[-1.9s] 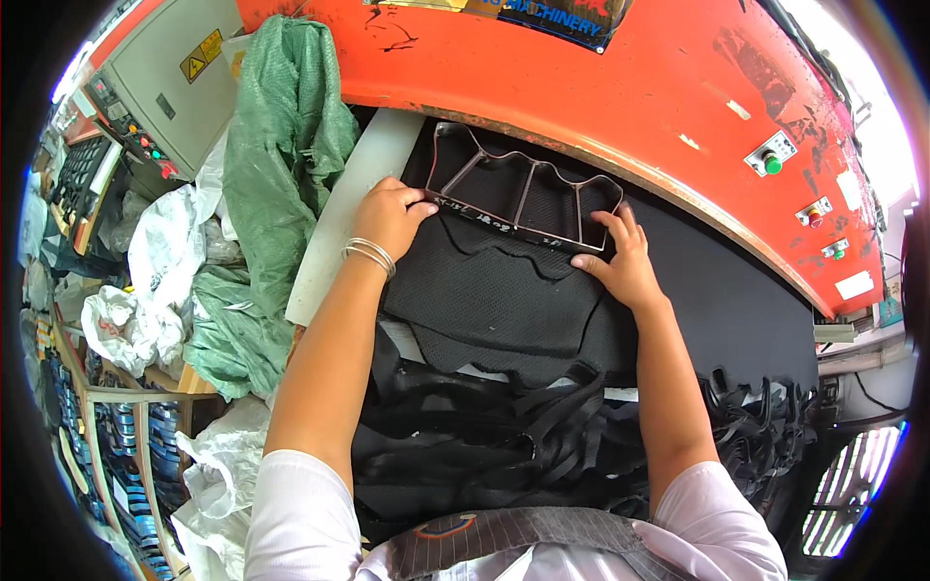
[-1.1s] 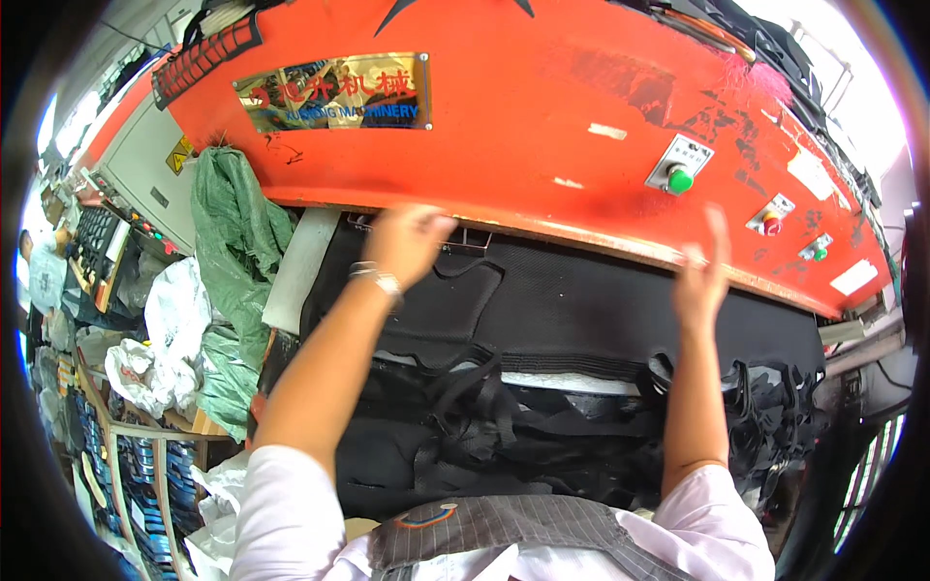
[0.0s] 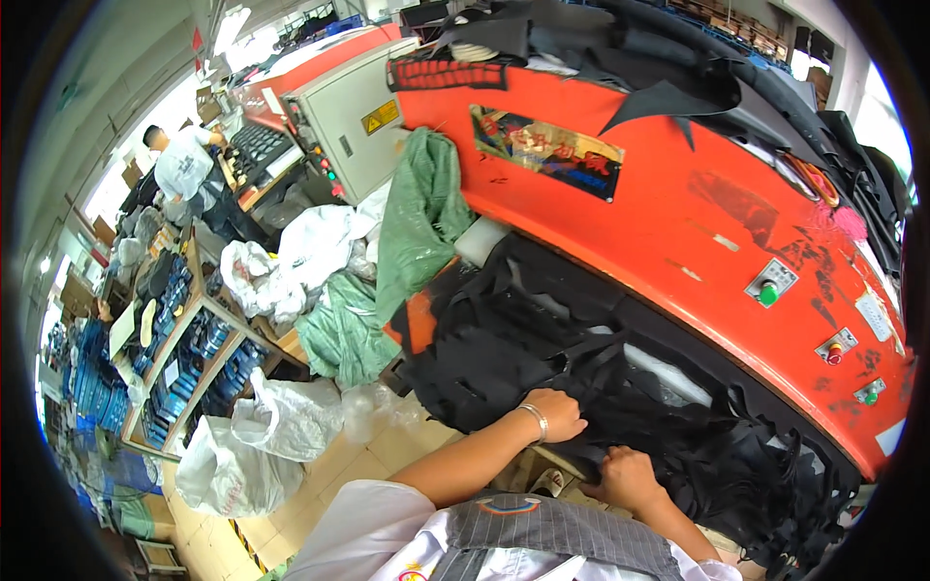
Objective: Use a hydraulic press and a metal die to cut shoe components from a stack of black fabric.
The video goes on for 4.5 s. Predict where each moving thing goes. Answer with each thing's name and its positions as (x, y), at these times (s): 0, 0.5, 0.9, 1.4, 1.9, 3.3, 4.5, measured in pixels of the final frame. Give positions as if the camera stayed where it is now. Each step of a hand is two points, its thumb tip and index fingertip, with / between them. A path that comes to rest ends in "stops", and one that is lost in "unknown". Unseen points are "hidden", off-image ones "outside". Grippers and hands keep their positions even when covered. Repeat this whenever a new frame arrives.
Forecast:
metal cutting die: (580, 280) (580, 280) (565, 300) (567, 297) (559, 292) (721, 420) (721, 420)
stack of black fabric: (639, 327) (639, 327) (639, 327) (639, 327) (639, 327) (733, 460) (721, 443)
sliding press table: (618, 399) (618, 457) stops
left hand: (584, 424)/(561, 426) (530, 449)/(521, 445) (525, 306)/(522, 299) (528, 311)/(522, 306) (534, 302)/(528, 294) (587, 385)/(597, 347) (591, 362)/(597, 333)
right hand: (583, 490)/(608, 470) (605, 423)/(609, 419) (575, 346)/(583, 337) (574, 337)/(580, 335) (545, 338)/(567, 327) (758, 477)/(779, 473) (772, 468)/(768, 484)

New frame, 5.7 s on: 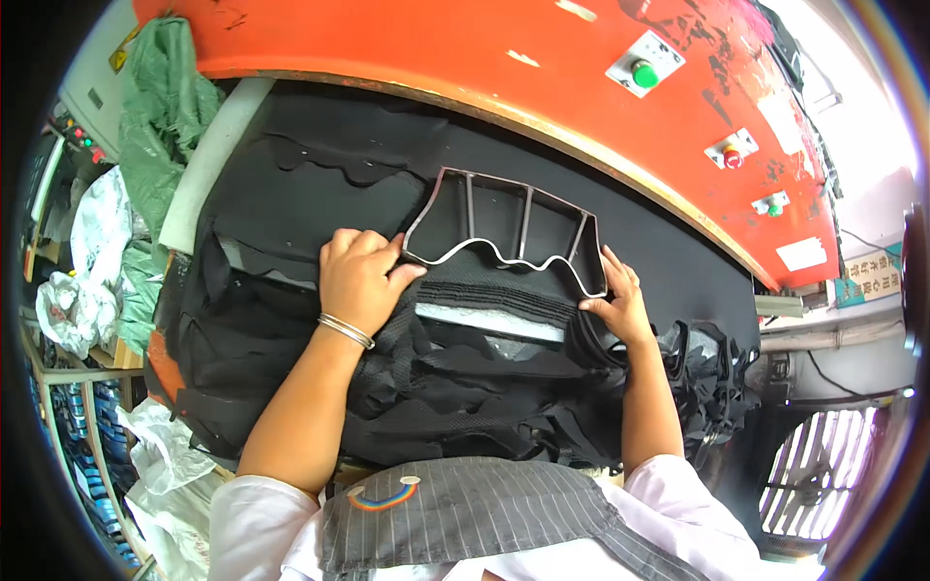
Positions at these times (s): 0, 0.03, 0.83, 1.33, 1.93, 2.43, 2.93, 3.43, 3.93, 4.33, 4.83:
metal cutting die: (511, 229) (510, 229) (507, 258) (507, 258) (507, 258) (507, 258) (505, 276) (522, 246) (540, 235) (517, 228) (521, 223)
sliding press table: (480, 341) (480, 341) (480, 341) (480, 341) (500, 298) (480, 425) stops
left hand: (417, 271)/(398, 247) (414, 271)/(396, 246) (584, 179)/(580, 165) (595, 213)/(573, 217) (505, 339)/(477, 338) (440, 346)/(424, 319) (504, 316)/(484, 256) (481, 348)/(476, 300) (428, 266)/(424, 241) (423, 265)/(420, 252) (430, 246)/(423, 231)
right hand: (579, 308)/(598, 254) (577, 307)/(594, 253) (777, 223)/(774, 225) (736, 251)/(750, 238) (573, 388)/(582, 360) (603, 385)/(596, 347) (555, 356)/(565, 343) (549, 279)/(561, 263) (556, 280)/(569, 268) (533, 264)/(547, 249) (584, 289)/(609, 249)

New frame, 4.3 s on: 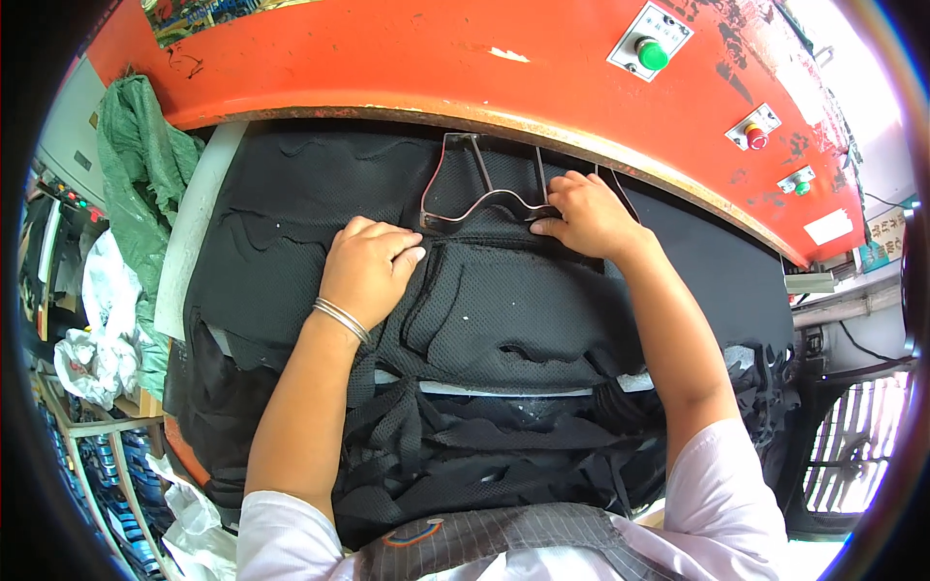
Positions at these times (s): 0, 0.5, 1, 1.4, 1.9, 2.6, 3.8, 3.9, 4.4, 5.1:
metal cutting die: (523, 186) (526, 183) (527, 187) (537, 163) hidden hidden (517, 202) (522, 202) (557, 158) (709, 254)
sliding press table: (487, 399) (487, 399) (487, 399) (487, 399) (487, 399) (543, 283) (646, 330) stops
cut black fabric piece: hidden hidden hidden hidden hidden hidden (564, 411) (583, 375) stops
left hand: (415, 253)/(411, 237) (422, 228)/(414, 212) (408, 220)/(404, 204) (438, 146)/(429, 122) (639, 122)/(604, 130) (495, 376)/(466, 380) (422, 248)/(411, 237) (422, 244)/(412, 234) (452, 160)/(439, 118) (601, 323)/(613, 283)
right hand: (539, 233)/(555, 214) (599, 253)/(626, 206) (590, 254)/(616, 208) (745, 191)/(741, 183) (807, 192)/(809, 190) (517, 427)/(525, 407) (613, 389)/(619, 360) (593, 340)/(603, 299) (523, 218)/(528, 193) (691, 207)/(677, 215)

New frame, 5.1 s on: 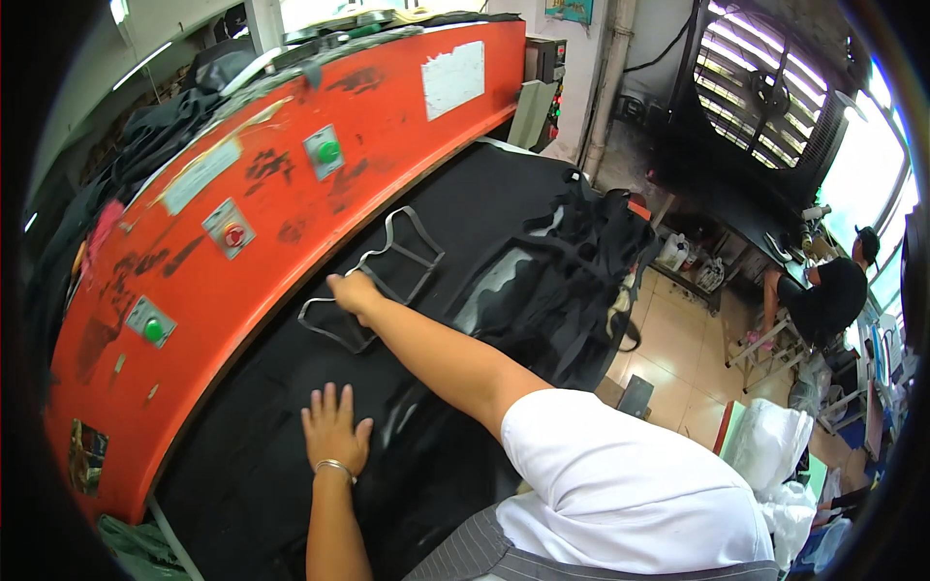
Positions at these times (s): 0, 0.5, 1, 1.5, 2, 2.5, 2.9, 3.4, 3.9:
metal cutting die: (372, 279) (375, 274) (375, 274) (375, 274) (375, 274) (362, 282) (339, 320) (323, 350) (332, 343)
stack of black fabric: (407, 290) (426, 266) (414, 267) (395, 280) (410, 274) (391, 290) stops
left hand: (364, 418)/(344, 388) (332, 435)/(334, 441) (307, 396)/(318, 398) (312, 378)/(320, 412) (300, 394)/(321, 429) (312, 404)/(295, 396) (329, 404)/(316, 403) stops
right hand: (336, 272)/(350, 280) (537, 205)/(538, 214) (525, 187)/(521, 198) (514, 189)/(531, 187) (555, 176)/(553, 183) (409, 269)/(390, 255) (397, 311)/(396, 301) (393, 333)/(387, 323) (417, 309)/(406, 296)

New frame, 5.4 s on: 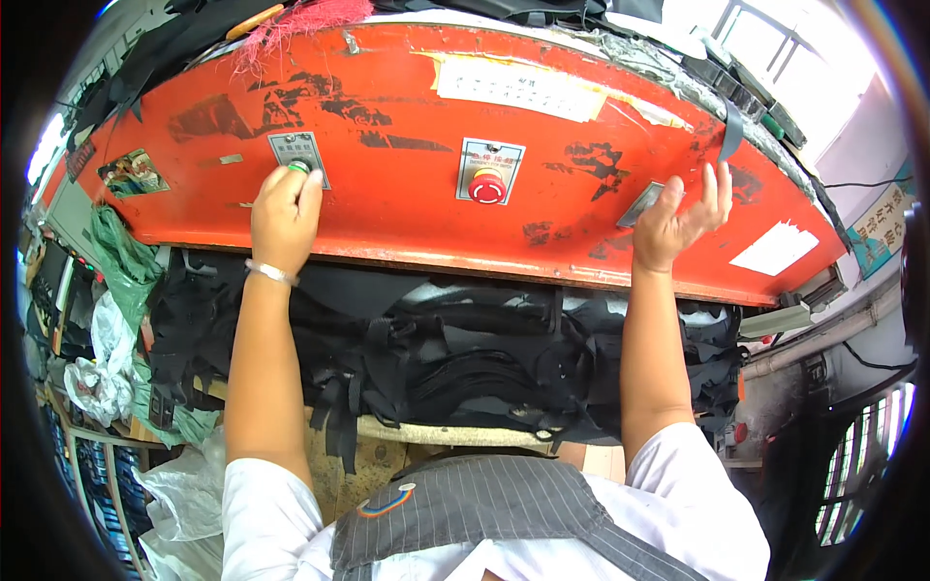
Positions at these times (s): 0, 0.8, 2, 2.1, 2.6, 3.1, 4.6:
metal cutting die: hidden hidden (466, 410) (452, 408) (488, 342) (468, 318) hidden
sliding press table: (450, 349) (458, 340) (429, 449) (429, 449) (429, 449) (429, 449) (453, 436)
left hand: (319, 183)/(307, 206) (442, 421)/(426, 419) (436, 418)/(415, 396) (428, 400)/(402, 357) (429, 401)/(415, 372) (407, 325)/(400, 313) (450, 558)/(437, 546)
right hand: (662, 179)/(698, 164) (527, 381)/(543, 362) (522, 443)/(516, 418) (529, 427)/(528, 411) (532, 366)/(535, 351) (523, 342)/(522, 311) (498, 576)/(500, 539)

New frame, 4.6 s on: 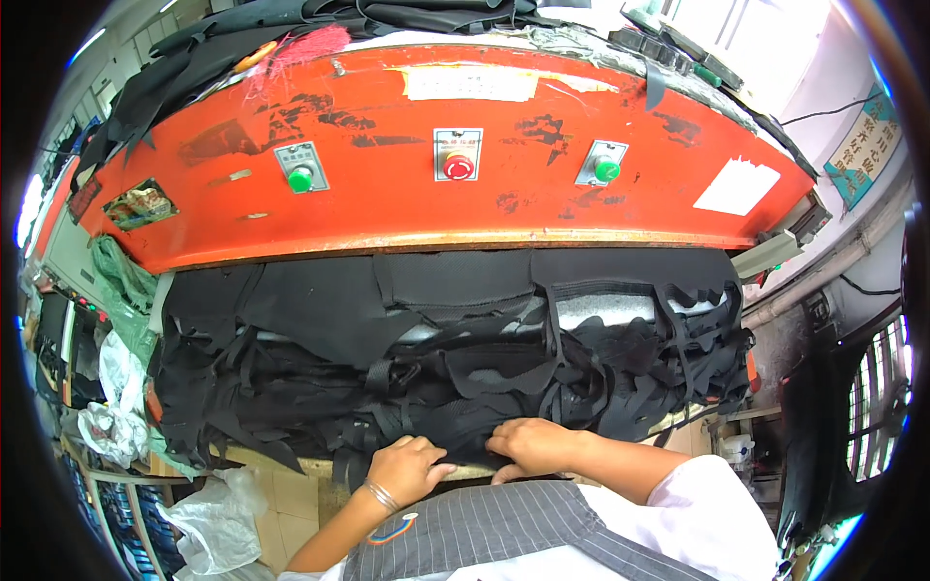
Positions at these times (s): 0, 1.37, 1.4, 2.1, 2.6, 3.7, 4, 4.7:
metal cutting die: hidden (459, 262) (457, 262) (452, 255) (451, 225) (664, 295) (603, 301) (595, 300)
sliding press table: (450, 363) (551, 379) stops
left hand: (454, 468)/(443, 459) (408, 287)/(396, 285) (408, 285)/(397, 283) (395, 280)/(387, 277) (415, 269)/(409, 248) (526, 344)/(518, 330) (536, 348)/(522, 330) (536, 346)/(521, 333)
right hand: (497, 482)/(496, 449) (461, 292)/(470, 290) (461, 290)/(471, 288) (450, 301)/(469, 269) (464, 294)/(466, 276) (654, 319)/(662, 313) (597, 327)/(607, 321) (637, 342)/(661, 282)

